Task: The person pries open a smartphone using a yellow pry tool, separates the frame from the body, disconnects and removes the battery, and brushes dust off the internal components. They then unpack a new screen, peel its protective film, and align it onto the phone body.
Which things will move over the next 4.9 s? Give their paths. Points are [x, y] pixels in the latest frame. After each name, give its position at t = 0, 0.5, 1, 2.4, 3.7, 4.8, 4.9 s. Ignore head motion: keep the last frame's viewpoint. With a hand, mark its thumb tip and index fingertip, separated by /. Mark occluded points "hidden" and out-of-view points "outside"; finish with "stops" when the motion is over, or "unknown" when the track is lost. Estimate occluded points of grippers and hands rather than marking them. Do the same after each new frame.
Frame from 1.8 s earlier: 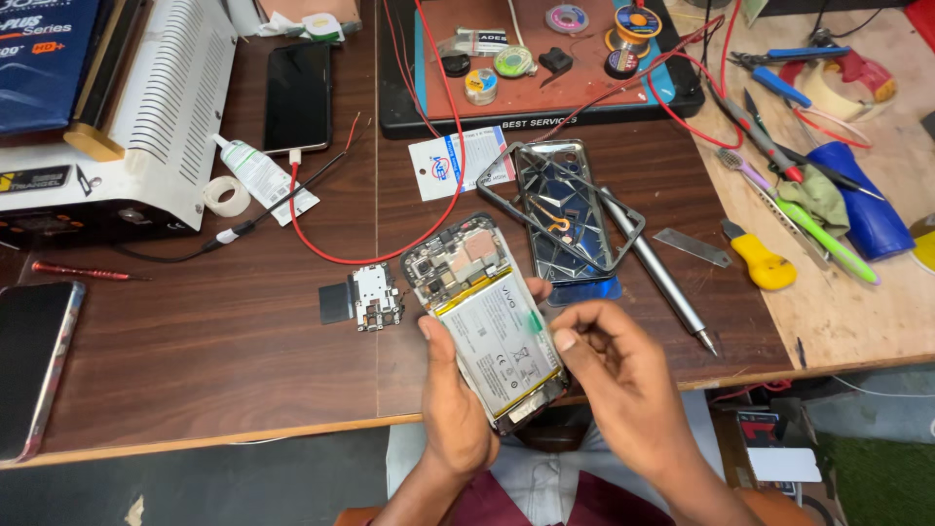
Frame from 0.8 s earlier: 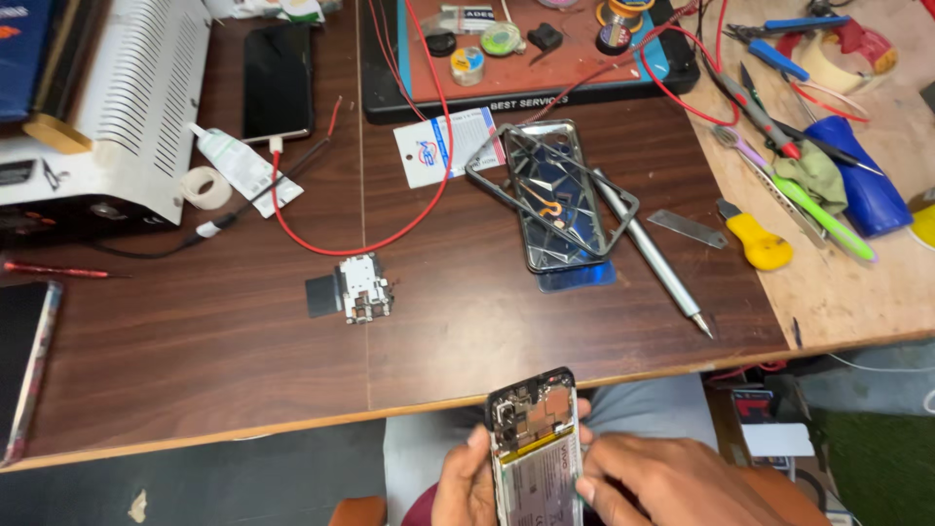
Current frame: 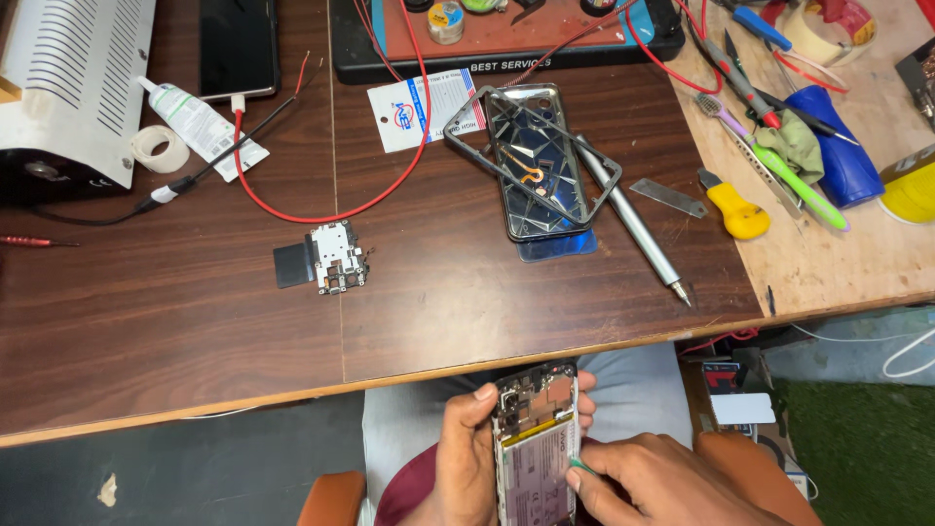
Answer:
opened smartphone body: [538, 460] [566, 503] [581, 505] [560, 446] [622, 515] stops
silver phone battery with yellow edges: [539, 476] [567, 512] [583, 519] [566, 466] outside stops
left hand: [484, 381]/[573, 378] [520, 395]/[620, 447] [539, 407]/[633, 458] [508, 340]/[600, 377] [594, 408]/[666, 462] [592, 414]/[664, 466] [592, 416]/[665, 470]
right hand: [574, 480]/[595, 491] outside outside [593, 451]/[627, 490] unknown

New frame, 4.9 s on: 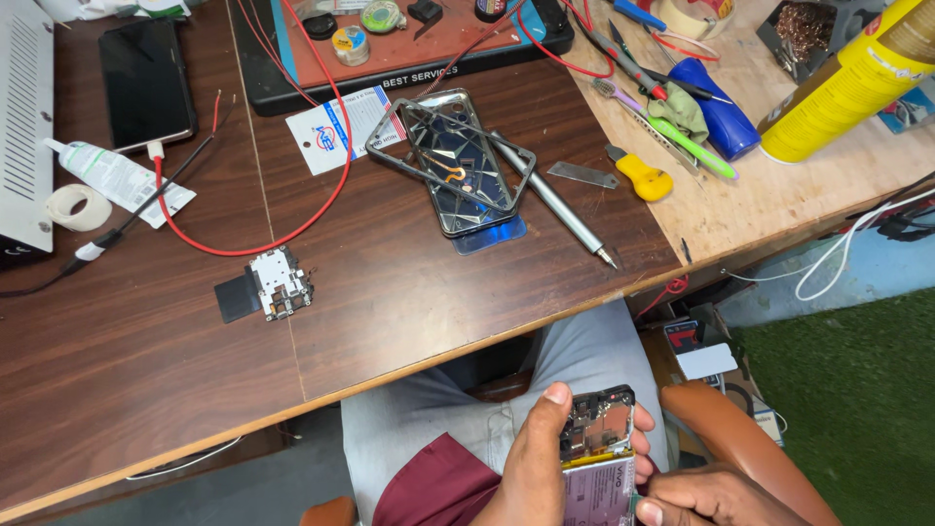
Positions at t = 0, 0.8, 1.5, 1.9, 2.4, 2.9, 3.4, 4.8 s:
opened smartphone body: [599, 479] [513, 394] [439, 322] [361, 346] [337, 366] [426, 331] stops
silver phone battery with yellow edges: [599, 494] [636, 436] [587, 307] [448, 268] [431, 280] [348, 240] stops
clear plastic adhesive film: hidden [518, 408] [441, 328] [366, 351] [344, 372] [431, 339] [437, 351] [430, 356]
short flex cable with white labels: hidden [502, 414] [425, 332] [350, 357] [328, 379] [417, 344] [434, 348] [432, 351]
black tape strip: hidden hidden [465, 378] [402, 396] [384, 416] [459, 389] hidden hidden
left hand: [556, 388]/[629, 424] [438, 302]/[538, 320] [341, 228]/[452, 225] [240, 270]/[361, 243] [203, 296]/[332, 256] [317, 241]/[443, 227] [358, 246]/[458, 240] [345, 243]/[461, 235]
right hand: [644, 511]/outside [646, 449]/[651, 446] [621, 296]/[593, 293] [489, 316]/[523, 309] [471, 336]/[480, 280] [485, 296]/[487, 270] [421, 301]/[438, 274] [436, 318]/[420, 303]

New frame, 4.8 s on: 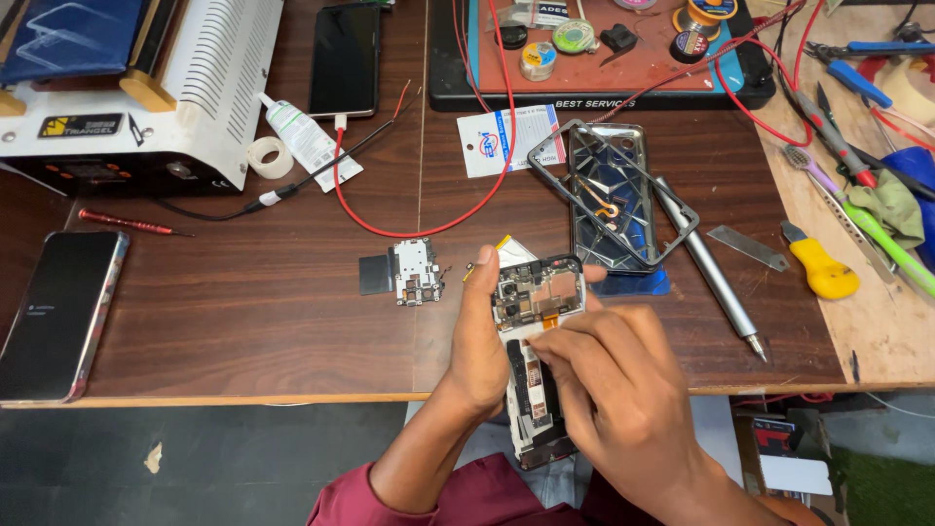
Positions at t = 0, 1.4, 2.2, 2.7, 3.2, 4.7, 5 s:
opened smartphone body: [538, 358] [532, 337] [530, 331] [529, 333] [519, 330] [515, 300] [533, 302]
clear plastic adhesive film: [535, 387] [525, 368] [537, 334] [533, 339] [523, 336] [532, 296] [541, 298]
left hand: [479, 249]/[594, 273] [452, 251]/[572, 255] [464, 276]/[552, 258] [449, 279]/[538, 258] [433, 276]/[519, 248] [466, 297]/[530, 242] [477, 274]/[572, 261]
right hand: [552, 352]/[546, 334] [516, 367]/[536, 361] [523, 363]/[534, 370] [529, 366]/[537, 373] [530, 352]/[542, 362] [515, 330]/[539, 341] [544, 316]/[564, 343]

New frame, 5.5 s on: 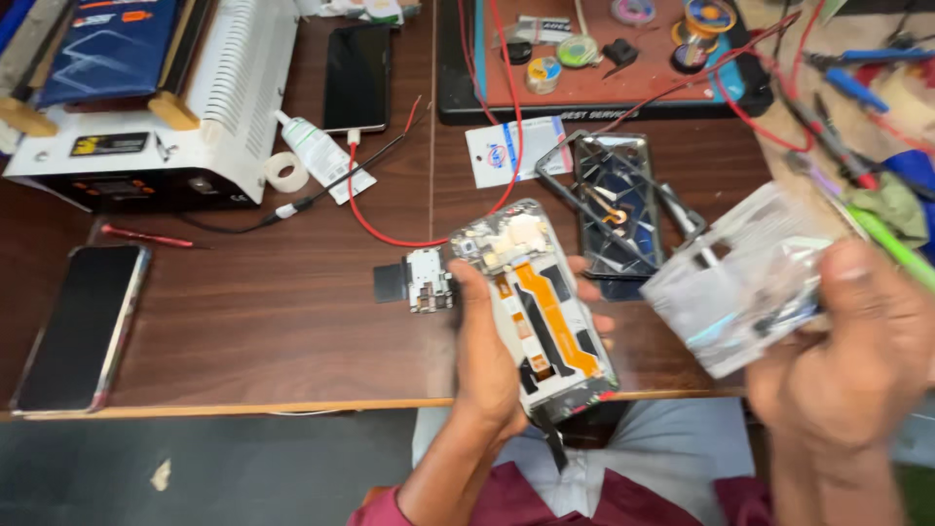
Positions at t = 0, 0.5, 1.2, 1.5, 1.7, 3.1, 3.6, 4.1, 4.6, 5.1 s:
opened smartphone body: [535, 313] [537, 307] [530, 300] [518, 297] [523, 304] [582, 361] [588, 377] [542, 345] [550, 352] [567, 369]
clear plastic adhesive film: [748, 281] [784, 352] [705, 415] [707, 414] [617, 465] [843, 236] stops
short flex cable with white labels: [522, 324] [529, 322] [521, 316] [514, 320] [524, 331] [567, 371] [581, 388] hidden hidden hidden
black tape strip: [549, 435] [553, 437] [554, 430] [559, 424] [575, 423] [844, 211] stops
left hand: [447, 267]/[574, 264] [441, 260]/[579, 256] [437, 252]/[566, 247] [431, 273]/[550, 245] [439, 292]/[552, 251] [484, 287]/[626, 283] [515, 303]/[615, 305] [466, 273]/[592, 276] [467, 279]/[602, 284] [472, 291]/[626, 297]
right hand: [856, 269]/[801, 270] [863, 332]/[810, 294] [688, 421]/[706, 380] [642, 441]/[671, 377] [573, 452]/[598, 400] [745, 304]/[764, 268] [594, 345]/[596, 319] [779, 348]/[807, 339] [835, 366]/[843, 358] [764, 350]/[769, 352]

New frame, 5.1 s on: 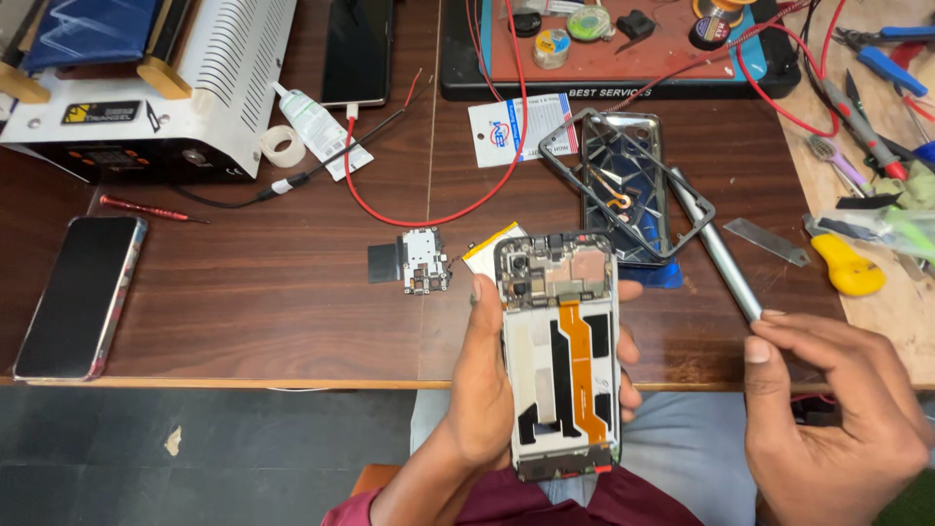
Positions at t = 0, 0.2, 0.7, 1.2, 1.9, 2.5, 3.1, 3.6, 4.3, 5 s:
opened smartphone body: [560, 357] [568, 372] [593, 392] [598, 394] [636, 425] [618, 422] [563, 345] [556, 338] [586, 345] [491, 259]
left hand: [465, 274]/[625, 286] [466, 290]/[637, 303] [478, 320]/[655, 341] [483, 323]/[659, 340] [563, 354]/[677, 361] [514, 333]/[680, 392] [444, 251]/[621, 259] [433, 241]/[601, 240] [514, 258]/[594, 285] [403, 199]/[511, 181]
right hand: [769, 345]/[774, 347] [767, 342]/[771, 334] [753, 348]/[754, 347] [748, 345]/[751, 347] [629, 352]/[632, 313] [798, 291]/[727, 259] [718, 367]/[697, 344] [678, 423]/[680, 377] [663, 387]/[680, 349] [933, 251]/outside

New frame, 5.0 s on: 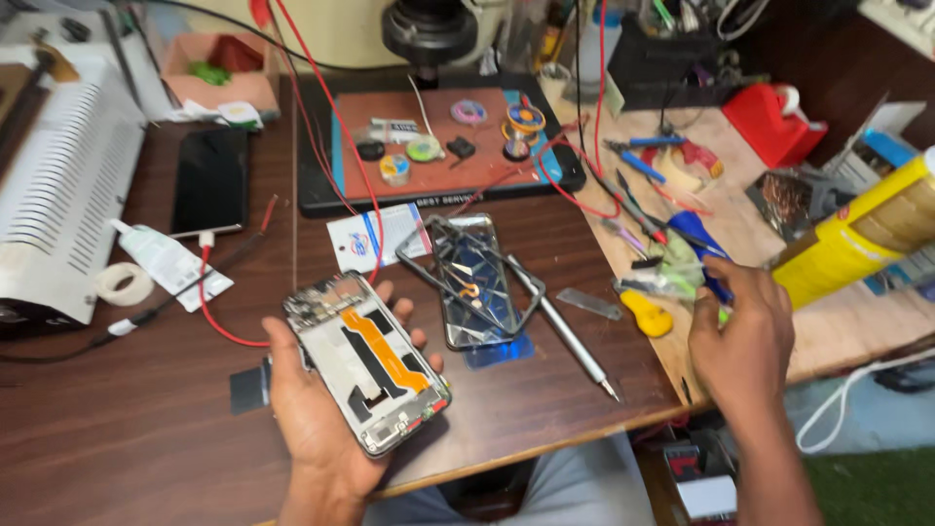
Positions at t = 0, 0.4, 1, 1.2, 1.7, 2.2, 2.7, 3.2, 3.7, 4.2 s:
opened smartphone body: [365, 362] [391, 327] [402, 339] [408, 339] [425, 335] [416, 339] [416, 337] [417, 339] [408, 350] [412, 360]
purple and green toothbrush: [657, 263] [639, 243] [589, 285] [587, 264] [483, 432] [533, 377] [545, 381] [564, 390] [596, 336] [658, 288]
left hand: [265, 320]/[375, 285] [307, 326]/[385, 273] [321, 332]/[385, 291] [330, 329]/[398, 287] [337, 331]/[408, 288] [327, 328]/[413, 282] [333, 319]/[421, 276] [323, 318]/[411, 276] [319, 323]/[403, 279] [306, 322]/[419, 278]
right hand: [699, 292]/[702, 265] [641, 241]/[646, 231] [602, 257]/[597, 225] [594, 262]/[579, 241] [519, 443]/[487, 408] [530, 419]/[501, 374] [558, 401]/[524, 376] [564, 401]/[531, 375] [595, 346]/[581, 291] [653, 307]/[664, 270]

